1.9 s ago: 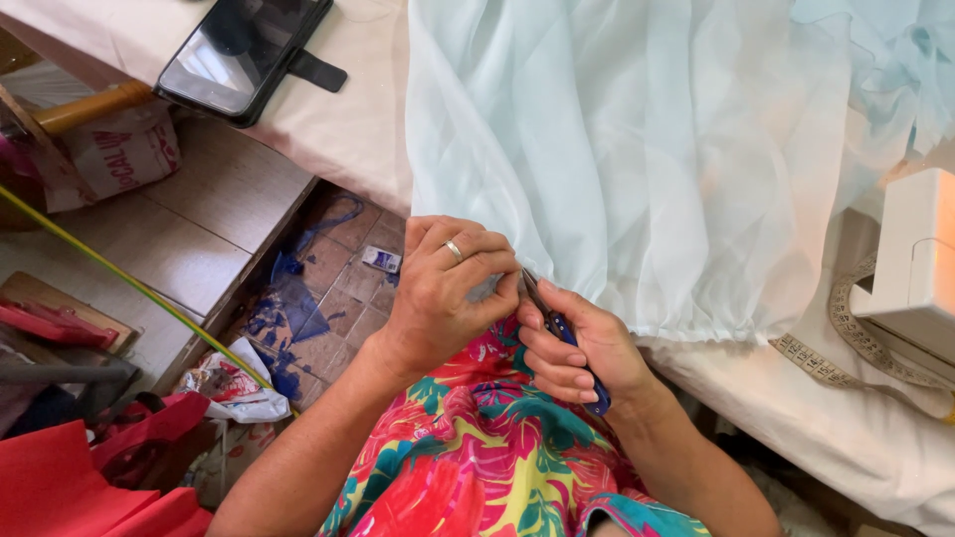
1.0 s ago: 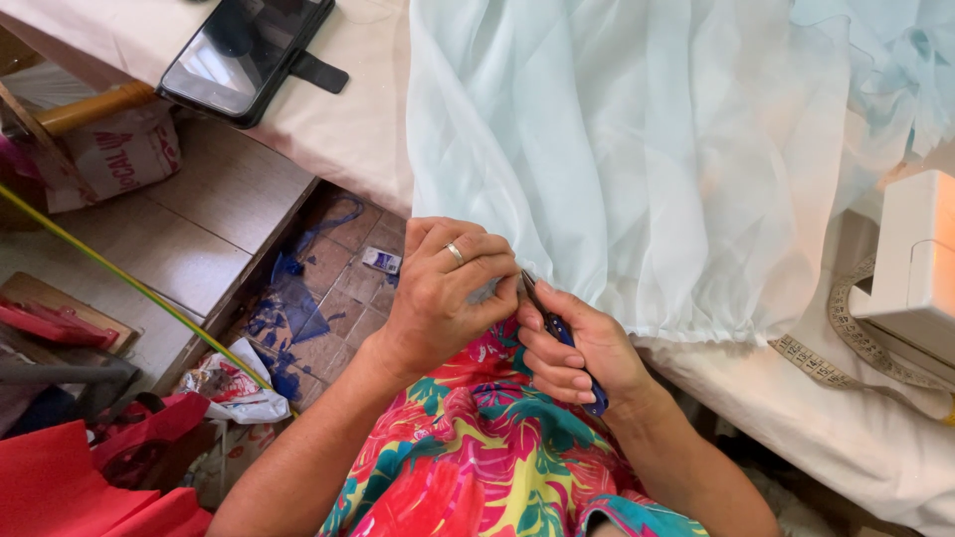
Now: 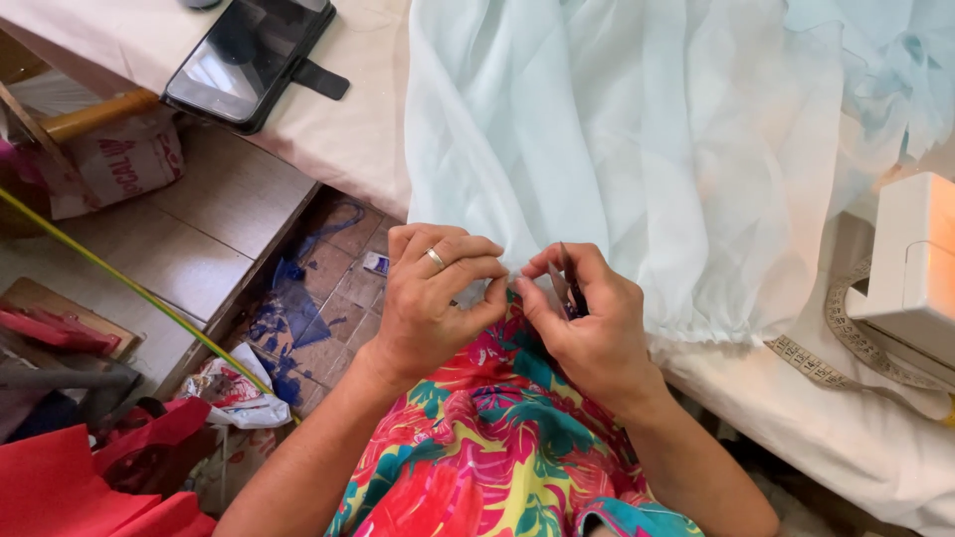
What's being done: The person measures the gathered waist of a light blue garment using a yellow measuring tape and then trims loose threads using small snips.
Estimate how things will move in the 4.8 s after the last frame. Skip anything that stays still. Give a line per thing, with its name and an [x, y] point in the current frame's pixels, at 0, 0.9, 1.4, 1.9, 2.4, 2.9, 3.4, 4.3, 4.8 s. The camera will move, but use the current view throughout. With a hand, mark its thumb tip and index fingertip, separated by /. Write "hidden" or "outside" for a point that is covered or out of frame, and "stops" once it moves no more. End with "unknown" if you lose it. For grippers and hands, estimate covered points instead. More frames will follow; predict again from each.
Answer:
light blue sheer gathered garment: [615, 167] [616, 169] [613, 175] [608, 180] [605, 191] stops
small blue thread snips: [573, 289] [580, 290] [608, 321] [662, 340] [769, 365] [669, 402] [610, 371] [592, 393] [582, 388]
left hand: [499, 265]/[501, 273] [489, 273]/[489, 280] [475, 308]/[462, 291] [381, 297]/[385, 308] [494, 370]/[482, 384] [548, 317]/[552, 338] [537, 313]/[542, 326] [532, 316]/[527, 325] [544, 319]/[550, 337]
right hand: [523, 285]/[541, 270] [543, 282]/[558, 270] [553, 319]/[582, 297] [614, 335]/[638, 310] [707, 359]/[732, 336] [648, 411]/[627, 366] [610, 337]/[565, 322] [584, 352]/[557, 377] [571, 339]/[554, 371]

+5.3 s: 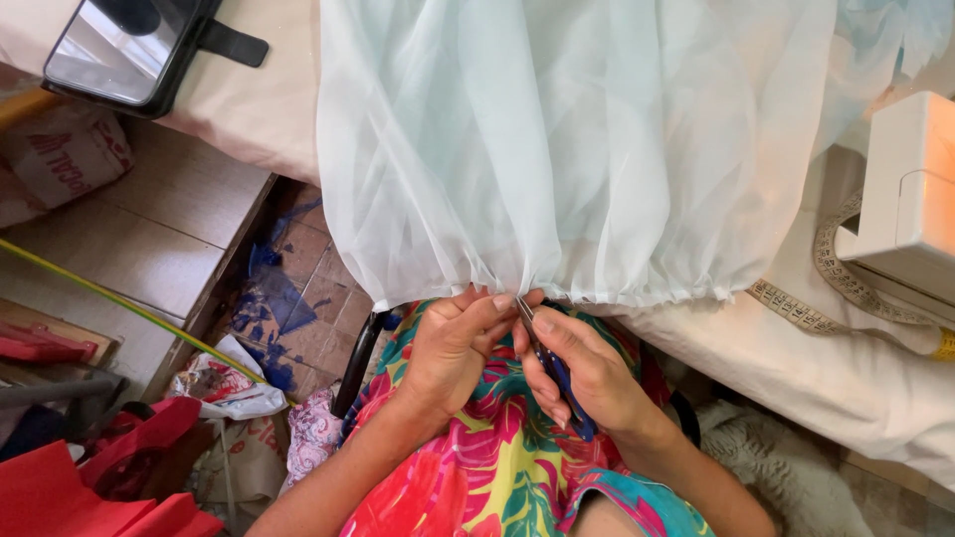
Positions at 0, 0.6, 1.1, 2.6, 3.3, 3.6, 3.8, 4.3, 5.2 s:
small blue thread snips: [555, 368] [557, 366] [557, 364] [556, 365] [560, 361] [569, 372] [571, 373] [575, 376] [584, 346]
left hand: [510, 298]/[526, 313] [513, 299]/[522, 315] [514, 300]/[523, 315] [511, 298]/[512, 296] [501, 294]/[501, 295] [513, 309]/[499, 300] [518, 307]/[516, 304] [516, 287]/[528, 286] [528, 262]/[540, 280]
right hand: [536, 315]/[520, 350] [536, 315]/[525, 350] [535, 314]/[527, 349] [543, 310]/[519, 345] [548, 308]/[523, 342] [554, 320]/[535, 357] [554, 323]/[538, 360] [570, 353]/[549, 380] [571, 292]/[541, 331]

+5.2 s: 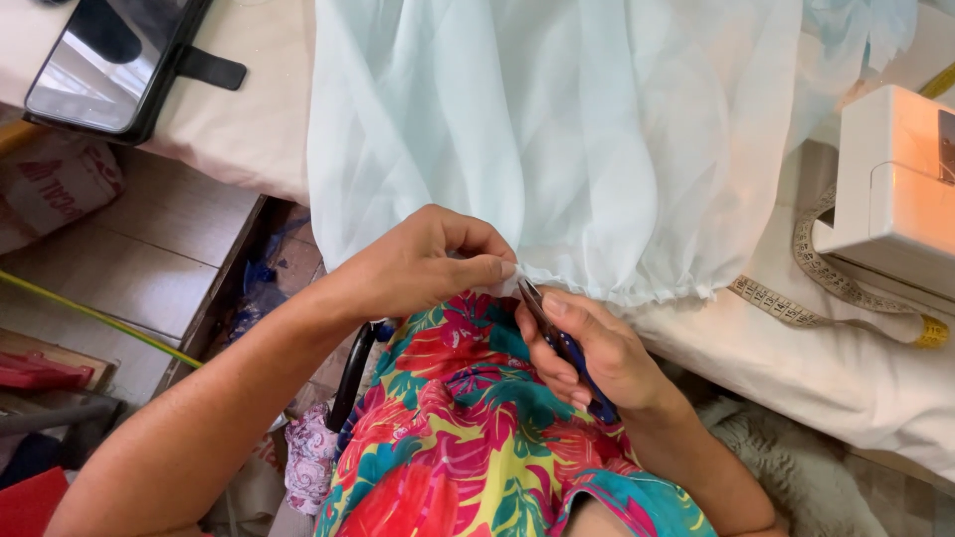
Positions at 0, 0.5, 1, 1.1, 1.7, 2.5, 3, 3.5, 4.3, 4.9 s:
small blue thread snips: [566, 348] [563, 346] [562, 345] [562, 345] [561, 345] [558, 343] [556, 342] [601, 291] [585, 285] [585, 284]
left hand: [505, 268]/[518, 285] [506, 272]/[518, 287] [507, 273]/[519, 289] [508, 275]/[517, 288] [511, 278]/[519, 286] [511, 278]/[520, 286] [510, 277]/[519, 286] [502, 273]/[513, 277] [500, 282]/[491, 284] [478, 273]/[479, 285]
right hand: [550, 295]/[523, 335] [544, 293]/[521, 333] [542, 292]/[520, 332] [542, 292]/[521, 332] [542, 291]/[522, 331] [540, 292]/[520, 329] [541, 291]/[519, 328] [529, 293]/[558, 252] [528, 284]/[553, 265] [534, 280]/[553, 264]

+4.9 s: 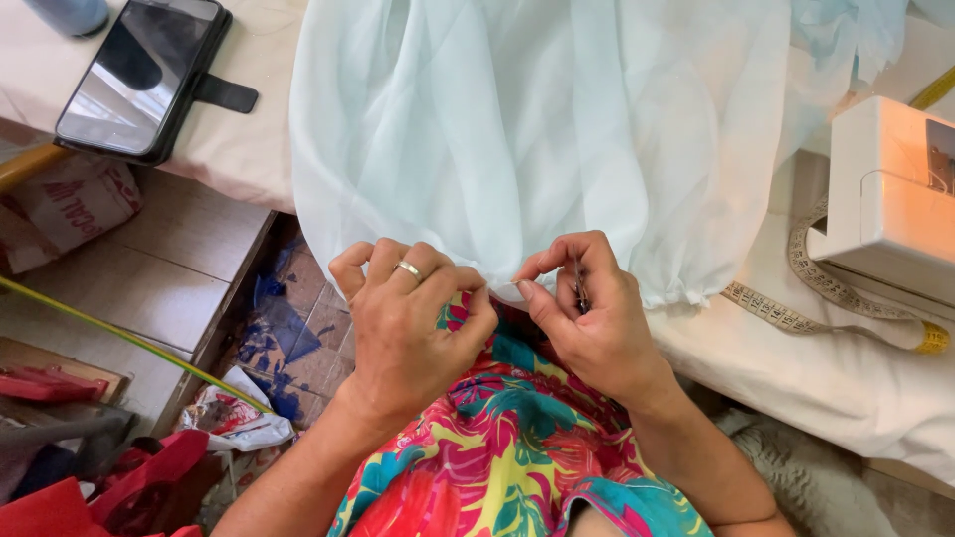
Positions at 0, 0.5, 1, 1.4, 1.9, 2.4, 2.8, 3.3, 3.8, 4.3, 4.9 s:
light blue sheer gathered garment: [537, 152] [538, 152] [530, 164] [536, 166] [548, 146] [526, 145] [531, 143] [535, 177] [528, 181] stops
small blue thread snips: [579, 291] [586, 298] [682, 340] [775, 323] [722, 304] [685, 291] [678, 279] [761, 347] [584, 347] [547, 364] [550, 365]
left hand: [475, 281]/[476, 292] [471, 299]/[470, 273] [440, 358]/[412, 368] [512, 324]/[516, 359] [450, 250]/[484, 233] [371, 279]/[383, 240] [459, 276]/[478, 283] [486, 315]/[494, 314] [498, 315]/[498, 312] [509, 302]/[498, 315] [496, 314]/[489, 305]
right hand: [530, 287]/[548, 272] [535, 296]/[555, 280] [609, 344]/[622, 322] [692, 315]/[734, 292] [677, 287]/[696, 269] [623, 277]/[662, 244] [667, 260]/[662, 245] [693, 333]/[733, 290] [583, 340]/[536, 325] [525, 315]/[509, 356] [522, 316]/[510, 356]

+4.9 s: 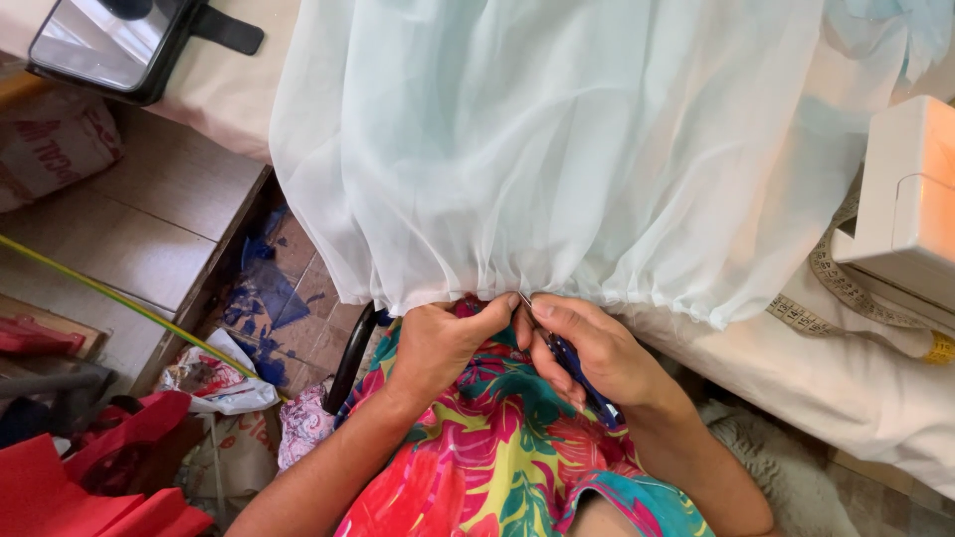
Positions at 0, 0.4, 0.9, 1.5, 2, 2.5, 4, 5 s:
light blue sheer gathered garment: [555, 157] [555, 156] [557, 156] [558, 155] [558, 155] [558, 155] [573, 148] [567, 136]
small blue thread snips: [567, 357] [567, 355] [564, 356] [562, 356] [562, 356] [562, 356] [560, 356] [588, 321]
left hand: [512, 299]/[503, 288] [507, 297]/[508, 285] [501, 308]/[506, 279] [515, 301]/[507, 283] [511, 300]/[506, 294] [512, 297]/[504, 290] [532, 282]/[535, 276] [538, 244]/[550, 267]
right hand: [541, 303]/[524, 345] [541, 300]/[525, 341] [538, 301]/[522, 341] [535, 299]/[521, 341] [540, 304]/[523, 345] [539, 303]/[523, 344] [557, 368]/[529, 337] [571, 261]/[544, 322]

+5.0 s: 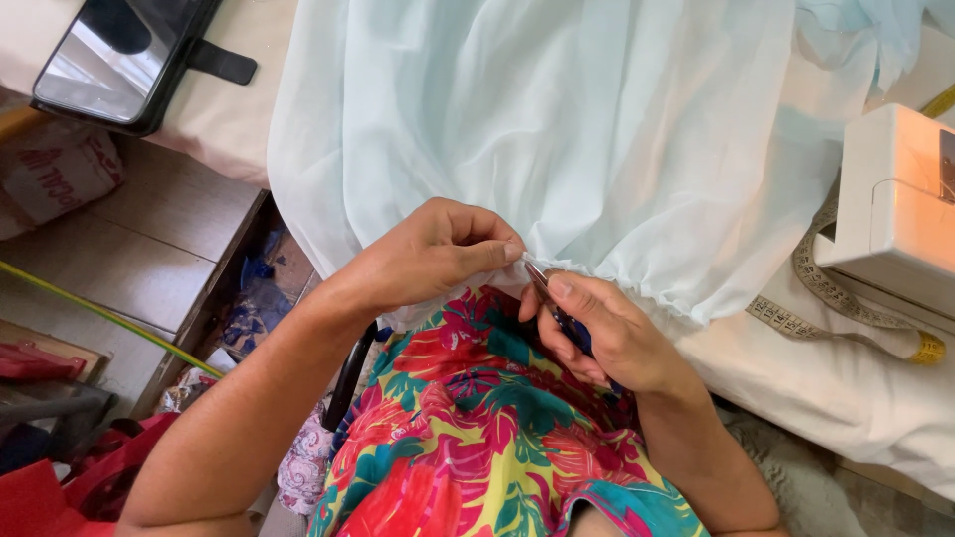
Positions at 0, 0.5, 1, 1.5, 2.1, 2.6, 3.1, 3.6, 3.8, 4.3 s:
small blue thread snips: [573, 325] [573, 326] [573, 327] [573, 328] [572, 327] [567, 327] [561, 324] [613, 308] [605, 276] [582, 271]
left hand: [522, 253]/[535, 274] [513, 250]/[526, 271] [516, 251]/[529, 272] [524, 288]/[533, 279] [522, 263]/[535, 275] [517, 258]/[527, 270] stops
right hand: [554, 268]/[531, 328] [551, 267]/[538, 333] [551, 266]/[539, 336] [550, 271]/[528, 322] [549, 270]/[528, 321] [546, 274]/[535, 326] [542, 271]/[546, 336] [536, 328]/[574, 276] [566, 250]/[583, 236] [539, 279]/[547, 222]

